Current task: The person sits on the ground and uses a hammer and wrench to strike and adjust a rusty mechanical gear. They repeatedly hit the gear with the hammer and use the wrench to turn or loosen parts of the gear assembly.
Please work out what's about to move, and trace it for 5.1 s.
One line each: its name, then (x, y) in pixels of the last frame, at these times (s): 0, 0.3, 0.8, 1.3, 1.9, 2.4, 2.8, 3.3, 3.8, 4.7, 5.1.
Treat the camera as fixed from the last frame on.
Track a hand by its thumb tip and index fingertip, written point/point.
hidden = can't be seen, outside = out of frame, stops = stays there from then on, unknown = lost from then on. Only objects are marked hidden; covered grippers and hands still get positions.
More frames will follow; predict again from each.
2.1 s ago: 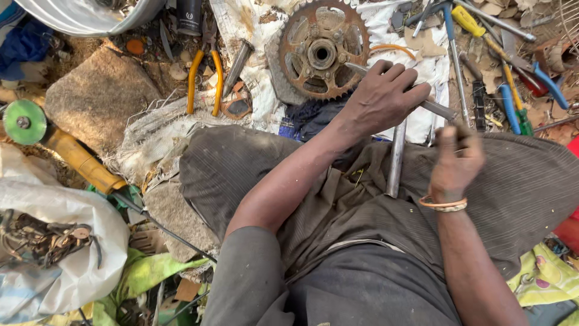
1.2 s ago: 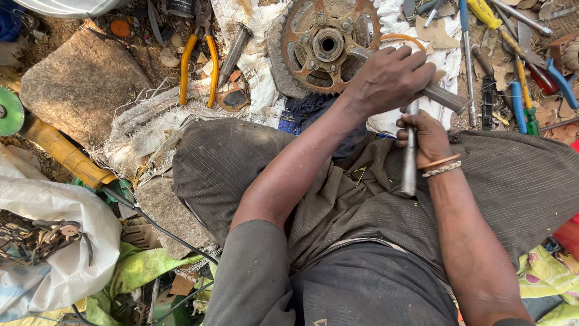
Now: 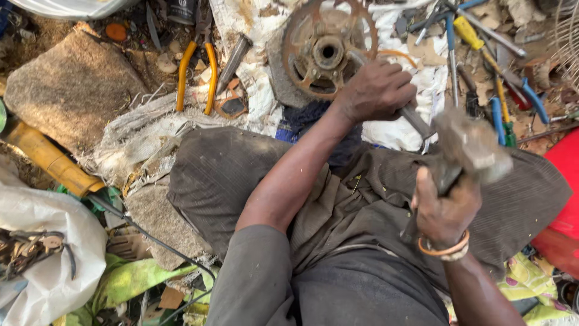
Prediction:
steel hammer: (457, 163) (492, 186) (491, 187) (465, 212) (510, 220) (487, 172) (480, 187) (479, 214) (465, 142) (474, 100) (471, 118)
flat steel chisel: (396, 100) (401, 111) (396, 103) (386, 97) (403, 90) (408, 84) (405, 96) (404, 71) (422, 113) (445, 116) (409, 118)
silver wrench: hidden hidden hidden (403, 134) (403, 134) (403, 134) (403, 134) (403, 134) hidden hidden (439, 114)
left hand: (418, 93)/(404, 93) (425, 105)/(410, 106) (412, 98)/(401, 95) (405, 92)/(390, 85) (419, 85)/(408, 80) (427, 71)/(406, 73) (427, 81)/(408, 83) (420, 61)/(405, 56) (434, 102)/(423, 99) (442, 124)/(459, 97) (346, 92)/(353, 77)
right hand: (424, 174)/(439, 169) (456, 189)/(475, 184) (466, 196)/(474, 188) (425, 207)/(422, 202) (487, 217)/(496, 210) (440, 177)/(443, 185) (451, 188)/(453, 193) (511, 200)/(491, 192) (446, 141)/(447, 147) (465, 131)/(473, 131) (433, 146)/(446, 140)

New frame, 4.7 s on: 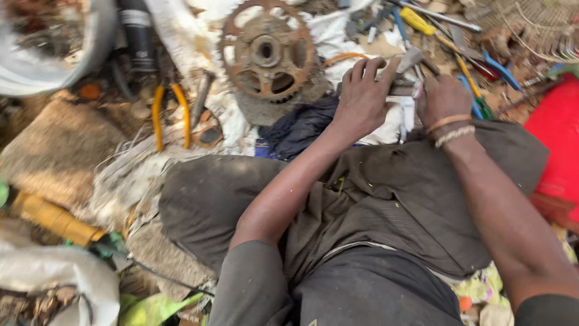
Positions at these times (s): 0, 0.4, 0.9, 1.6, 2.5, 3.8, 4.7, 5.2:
rusty sprocket gear: (267, 51) (267, 48) (270, 93) (271, 83) (266, 84) (308, 66) (299, 71) (303, 81)
steel hammer: (423, 68) (338, 179) stops
flat steel chisel: (396, 88) (364, 97) (364, 97) (364, 97) (364, 97) (364, 97) (393, 100) (456, 52)
silver wrench: hidden (400, 90) (395, 98) (304, 106) (311, 114) (320, 60) (337, 49) (339, 58)
left hand: (390, 94)/(396, 66) (297, 87)/(298, 72) (285, 124)/(273, 111) (244, 57)/(229, 52) (286, 111)/(276, 71) (302, 78)/(294, 67) (303, 70)/(297, 61) (308, 66)/(301, 62)
right hand: (423, 98)/(430, 96) (403, 121)/(414, 112) (403, 119)/(403, 109) (305, 127)/(309, 109) (310, 131)/(304, 100) (327, 52)/(334, 54) (391, 112)/(413, 95) (413, 86)/(416, 50)

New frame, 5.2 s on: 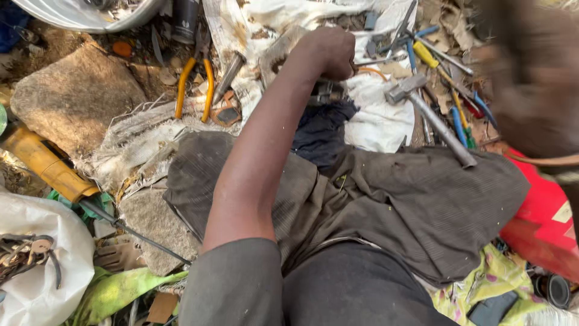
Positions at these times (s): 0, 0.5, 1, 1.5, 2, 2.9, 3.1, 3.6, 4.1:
rusty sprocket gear: (339, 74) (336, 63) (330, 61) (325, 60) (321, 58) (339, 60) (334, 64) stops
flat steel chisel: (511, 41) (527, 46) (542, 52) (407, 67) (431, 40) (487, 39) (500, 66) (415, 52) (487, 90)
silver wrench: (373, 62) (378, 50) (379, 41) (380, 32) (382, 45) (388, 42) (384, 44) (375, 44) (379, 46)
right hand: (455, 80)/(465, 46) (485, 76)/(506, 36) (454, 74)/(466, 45) (420, 93)/(431, 70) (451, 65)/(455, 57) (472, 73)/(476, 74) (474, 64)/(481, 68) (423, 90)/(431, 87) (473, 113)/(477, 104)

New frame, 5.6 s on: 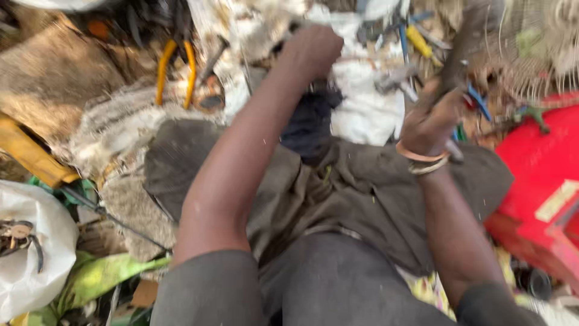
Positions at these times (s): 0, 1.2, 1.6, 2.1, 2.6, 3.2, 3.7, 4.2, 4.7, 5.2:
rusty sprocket gear: (299, 59) (315, 83) (312, 78) (314, 79) (312, 77) (312, 77) (313, 75) (305, 67) (307, 68) (302, 72)
flat steel chisel: (460, 54) (374, 92) stops
silver wrench: hidden (341, 96) (342, 90) (368, 78) (339, 98) (330, 91) (332, 89) (339, 84) (355, 92) (375, 53)
left hand: (329, 55)/(331, 51) (314, 54)/(299, 33) (313, 57)/(298, 36) (311, 59)/(298, 36) (309, 54)/(297, 35) (313, 54)/(299, 34) (314, 57)/(303, 34) (334, 98)/(324, 55) (329, 88)/(333, 70) (338, 63)/(336, 58)
right hand: (429, 89)/(439, 80) (352, 111)/(352, 94) (355, 110)/(353, 90) (372, 94)/(373, 88) (344, 116)/(347, 101) (330, 111)/(334, 96) (344, 120)/(334, 92) (351, 110)/(342, 90) (353, 98)/(354, 88) (403, 74)/(404, 76)

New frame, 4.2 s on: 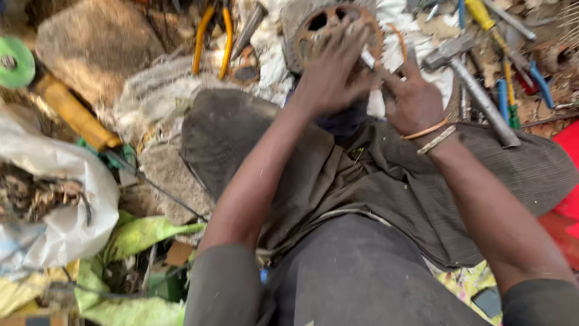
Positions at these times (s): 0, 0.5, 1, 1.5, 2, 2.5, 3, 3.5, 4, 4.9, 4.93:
rusty sprocket gear: (337, 43) (338, 44) (333, 48) (332, 37) (321, 44) (320, 52) (315, 55) (318, 44) (316, 44) (347, 44) (348, 46)
flat steel chisel: (410, 56) (410, 56) (410, 56) (448, 73) (493, 32) (504, 41) (555, 40) outside (564, 76) (540, 62) (525, 58)
silver wrench: (373, 63) (390, 72) (418, 27) (423, 21) (415, 29) (413, 37) (409, 51) (404, 42) (399, 34) (413, 30) (412, 31)
left hand: (367, 79)/(358, 29) (362, 68)/(368, 47) (374, 39)/(372, 33) (364, 30)/(370, 23) (373, 21)/(379, 19) (374, 30)/(375, 32) (368, 37)/(367, 39) (364, 32)/(365, 32) (363, 36)/(365, 37) (353, 48)/(347, 38) (356, 49)/(347, 38)
right hand: (384, 93)/(376, 70) (387, 80)/(389, 68) (449, 51)/(450, 53) (440, 92)/(448, 90) (477, 50)/(512, 21) (480, 72)/(502, 64) (495, 80)/(522, 71) (500, 85)/(503, 84) (478, 71)/(487, 66) (486, 96)/(495, 90) (477, 90)/(489, 80)

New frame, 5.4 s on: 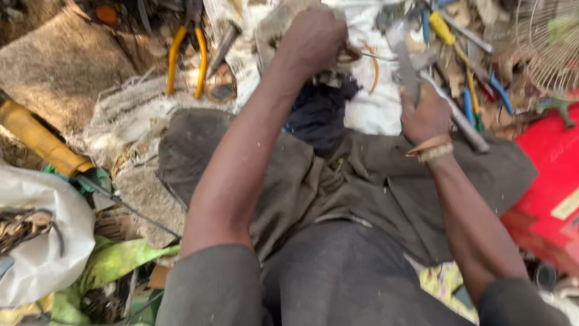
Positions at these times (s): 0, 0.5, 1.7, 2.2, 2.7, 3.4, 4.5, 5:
rusty sprocket gear: (330, 54) (329, 51) (317, 57) (317, 56) (320, 43) (321, 60) (317, 52) (316, 45)
flat steel chisel: (407, 72) (376, 80) (382, 79) stops
silver wrench: (375, 56) hidden (346, 62) (354, 61) (347, 68) (341, 88) (348, 60) hidden
left hand: (335, 44)/(328, 36) (332, 43)/(325, 41) (315, 64)/(317, 54) (315, 65)/(317, 52) (320, 52)/(320, 32) (315, 58)/(313, 59) (318, 31)/(299, 2) outside
right hand: (409, 88)/(427, 79) (377, 105)/(386, 104) (366, 53)/(356, 48) (370, 61)/(374, 55) (361, 75)/(372, 84) (368, 62)/(365, 81) (381, 13)/(376, 22) unknown

